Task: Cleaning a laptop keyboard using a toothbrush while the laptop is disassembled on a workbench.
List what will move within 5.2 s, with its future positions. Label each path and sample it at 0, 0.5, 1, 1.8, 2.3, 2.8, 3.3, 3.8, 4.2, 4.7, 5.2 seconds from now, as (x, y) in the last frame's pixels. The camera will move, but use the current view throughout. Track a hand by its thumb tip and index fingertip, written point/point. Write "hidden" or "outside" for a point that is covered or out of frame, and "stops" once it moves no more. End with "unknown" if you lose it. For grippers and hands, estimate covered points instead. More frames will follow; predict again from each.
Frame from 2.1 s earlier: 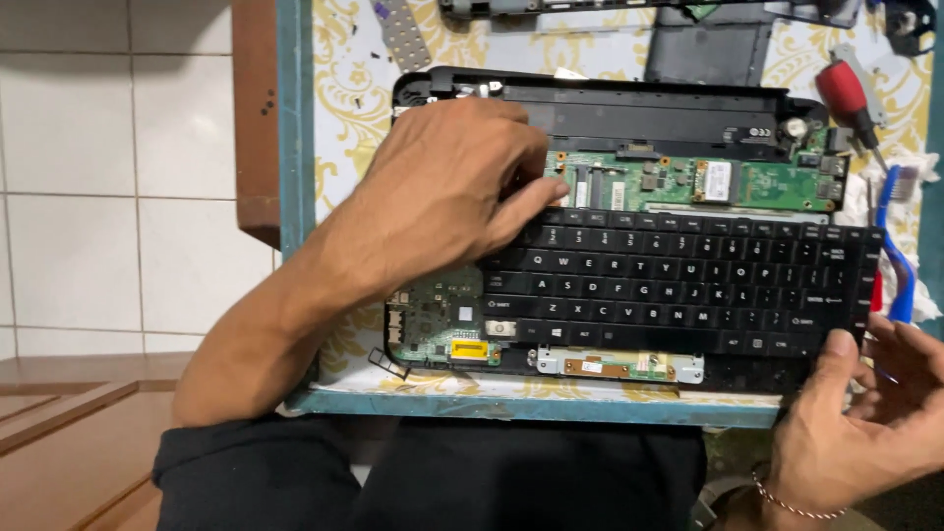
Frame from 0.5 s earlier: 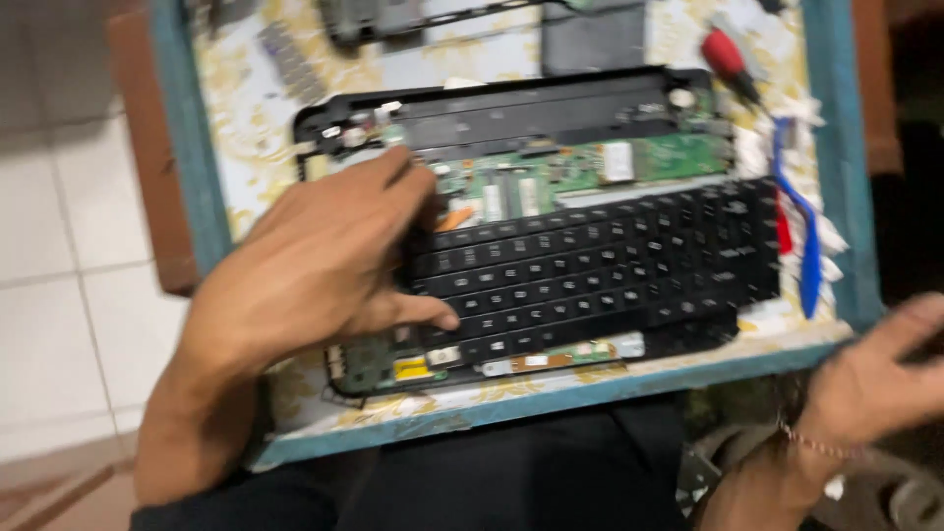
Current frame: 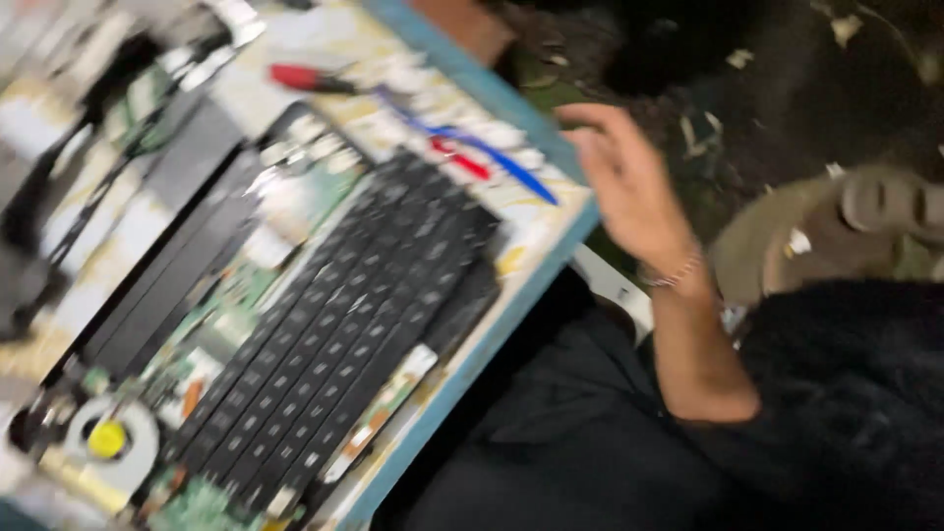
black laptop keyboard: (339, 332) (339, 332) (339, 332) (339, 332) (486, 252) (480, 252) (478, 257) (474, 258) (468, 253) stops
right hand: (585, 146)/(568, 120) (595, 173)/(579, 152) (775, 252)/(762, 233) (773, 247)/(775, 221) (613, 239)/(607, 229) (607, 233)/(604, 225) (643, 235)/(644, 244) (583, 256)/(588, 247) (528, 278)/(519, 252) (541, 287)/(554, 277) (526, 269)/(522, 241)

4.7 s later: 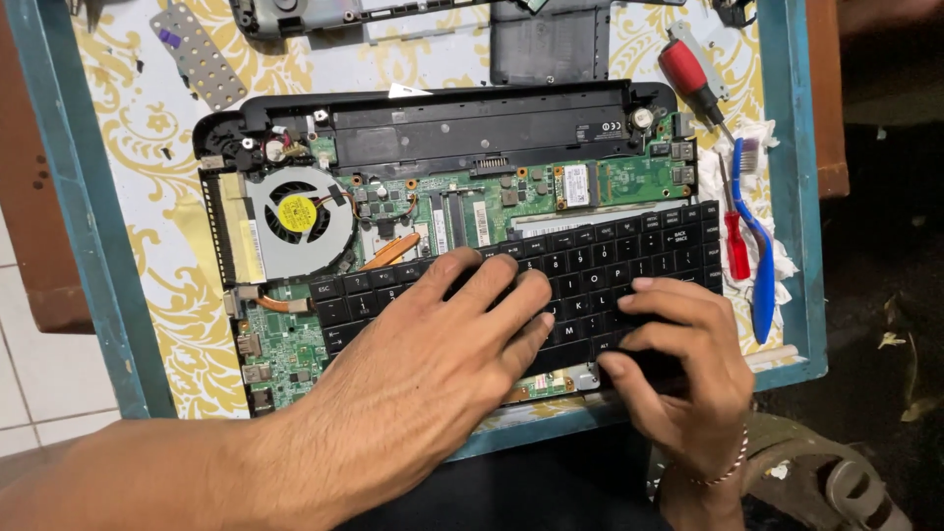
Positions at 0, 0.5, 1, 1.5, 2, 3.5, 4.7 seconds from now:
black keycap: (580, 305) (580, 305) (581, 308) (576, 305) (576, 309) (577, 308) (692, 251)
left hand: (511, 368)/(533, 312) (512, 369)/(537, 307) (517, 361)/(538, 314) (509, 364)/(526, 319) (501, 370)/(518, 326) (490, 377)/(490, 360) (507, 353)/(506, 334)
right hand: (607, 346)/(624, 336) (589, 319)/(591, 290) (580, 327)/(588, 301) (571, 320)/(589, 307) (586, 317)/(586, 304) (580, 322)/(593, 311) (698, 252)/(700, 246)

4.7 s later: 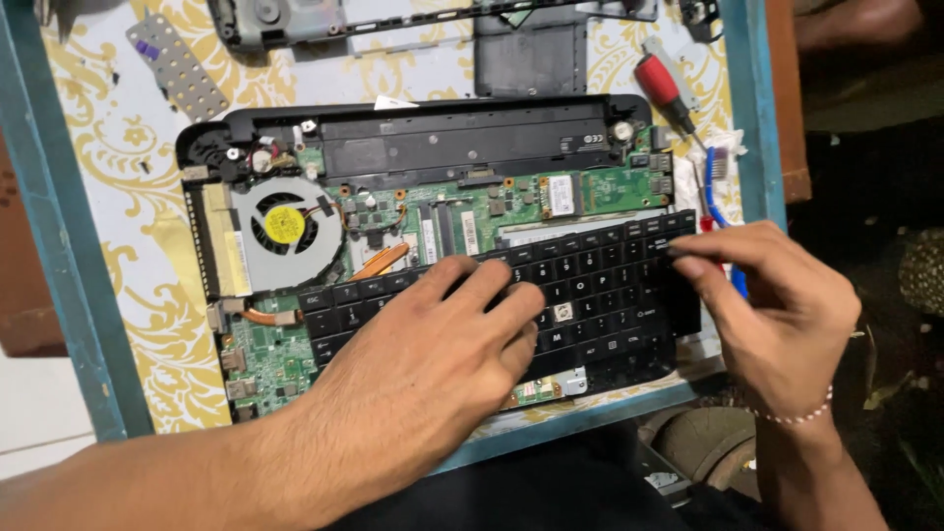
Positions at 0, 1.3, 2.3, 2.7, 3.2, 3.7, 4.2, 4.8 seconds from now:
blue toothbrush: (720, 224) (720, 224) (720, 224) (720, 224) (720, 224) (720, 224) (720, 224) (810, 234)
black keycap: (673, 251) (621, 192) stops
black keycap: hidden hidden (541, 310) (559, 319) (679, 135) (634, 186) stops
left hand: (499, 356)/(497, 337) (505, 370)/(501, 341) (492, 387)/(482, 373) (477, 381)/(463, 392) (495, 403)/(465, 373) (490, 400)/(464, 369) (500, 362)/(500, 331) (485, 367)/(498, 328)
right hand: (678, 252)/(680, 246) (584, 334)/(593, 300) (538, 328)/(557, 313) (554, 332)/(567, 318) (674, 137)/(701, 126) (652, 200)/(655, 179) (795, 229)/(801, 214) (798, 255)/(808, 253)

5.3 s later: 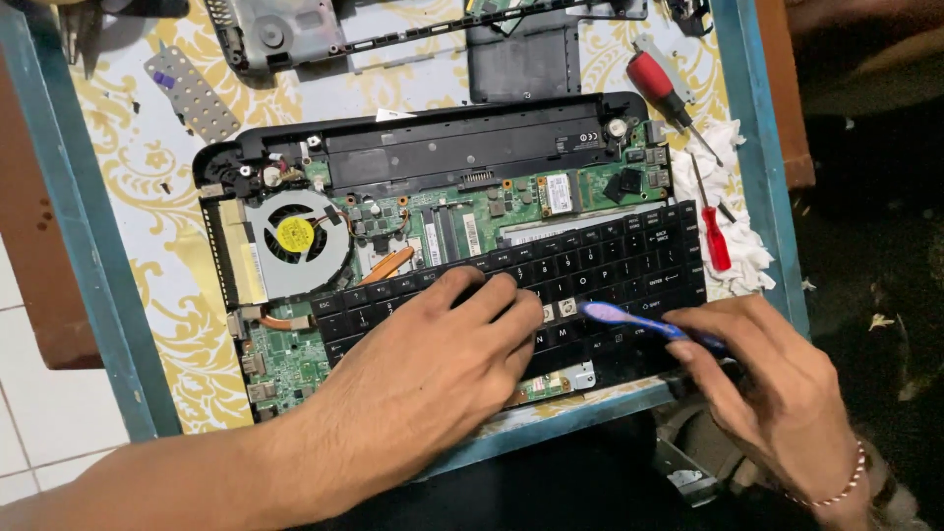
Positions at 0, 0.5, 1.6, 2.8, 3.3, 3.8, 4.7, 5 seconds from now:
blue toothbrush: (667, 330) (671, 310) (577, 264) (559, 266) (564, 261) (581, 241) (654, 302) (656, 301)
left hand: (504, 361)/(494, 353) (532, 339)/(523, 321) (513, 354)/(503, 340) (514, 358)/(497, 346) (514, 364)/(492, 350) (513, 360)/(500, 343) (488, 336)/(492, 313) (482, 340)/(485, 324)
right hand: (677, 349)/(680, 315) (661, 329)/(663, 298) (582, 308)/(573, 292) (575, 305)/(574, 295) (576, 303)/(590, 300) (585, 303)/(597, 283) (695, 323)/(677, 289) (690, 326)/(682, 293)

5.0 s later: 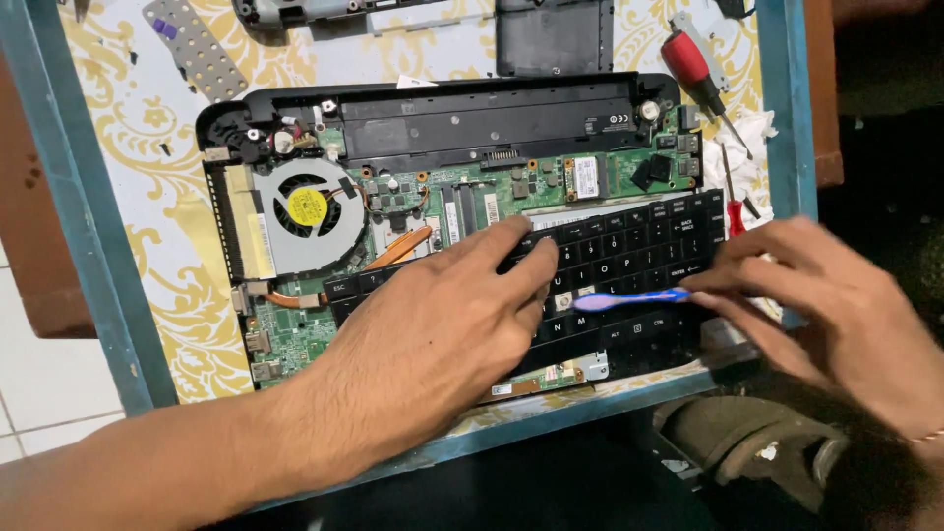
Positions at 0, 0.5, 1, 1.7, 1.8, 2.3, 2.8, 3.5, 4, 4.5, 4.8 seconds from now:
blue toothbrush: (674, 295) (673, 301) (663, 288) (654, 295) (655, 314) (651, 313) (709, 279) (653, 308) (664, 293) (662, 311) (672, 295)
left hand: (497, 328)/(500, 311) (496, 330)/(497, 309) (504, 341)/(504, 323) (501, 339)/(497, 324) (501, 335)/(498, 326) (509, 340)/(502, 328) (494, 346)/(491, 334) (502, 341)/(501, 327) stops
right hand: (707, 322)/(701, 288) (701, 322)/(714, 293) (687, 311)/(701, 278) (699, 325)/(700, 294) (695, 333)/(683, 304) (692, 334)/(685, 308) (727, 295)/(726, 260) (670, 335)/(678, 306) (685, 320)/(684, 282) (677, 338)/(683, 305) (688, 329)/(694, 289)

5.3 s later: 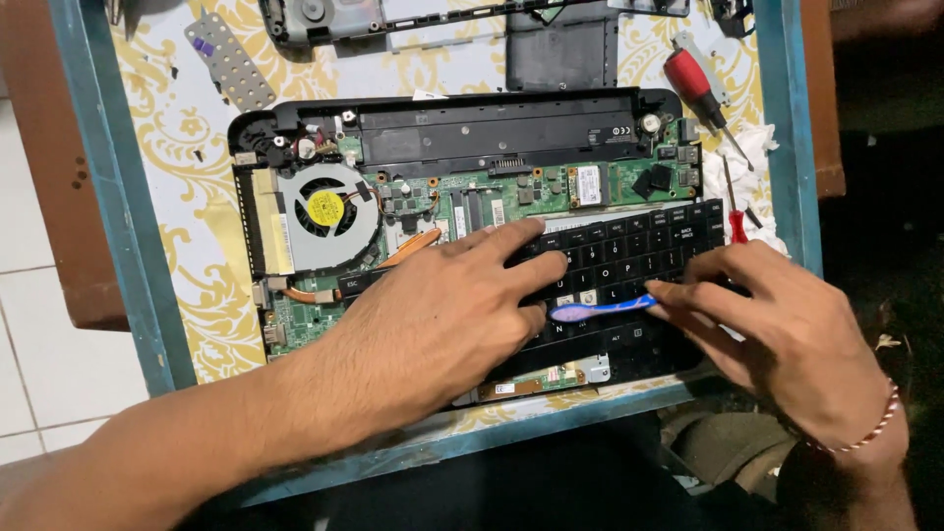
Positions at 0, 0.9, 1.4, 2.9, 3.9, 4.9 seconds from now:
blue toothbrush: (645, 301) (660, 312) (685, 287) (652, 307) (747, 60) (533, 155)
left hand: (504, 333)/(504, 329) (505, 335)/(503, 331) (497, 342)/(503, 328) (495, 338)/(508, 326) (523, 342)/(531, 316) (522, 337)/(526, 317)
right hand: (670, 321)/(683, 289) (687, 333)/(696, 306) (702, 316)/(719, 291) (674, 318)/(689, 303) (769, 107)/(754, 62) (569, 192)/(571, 165)

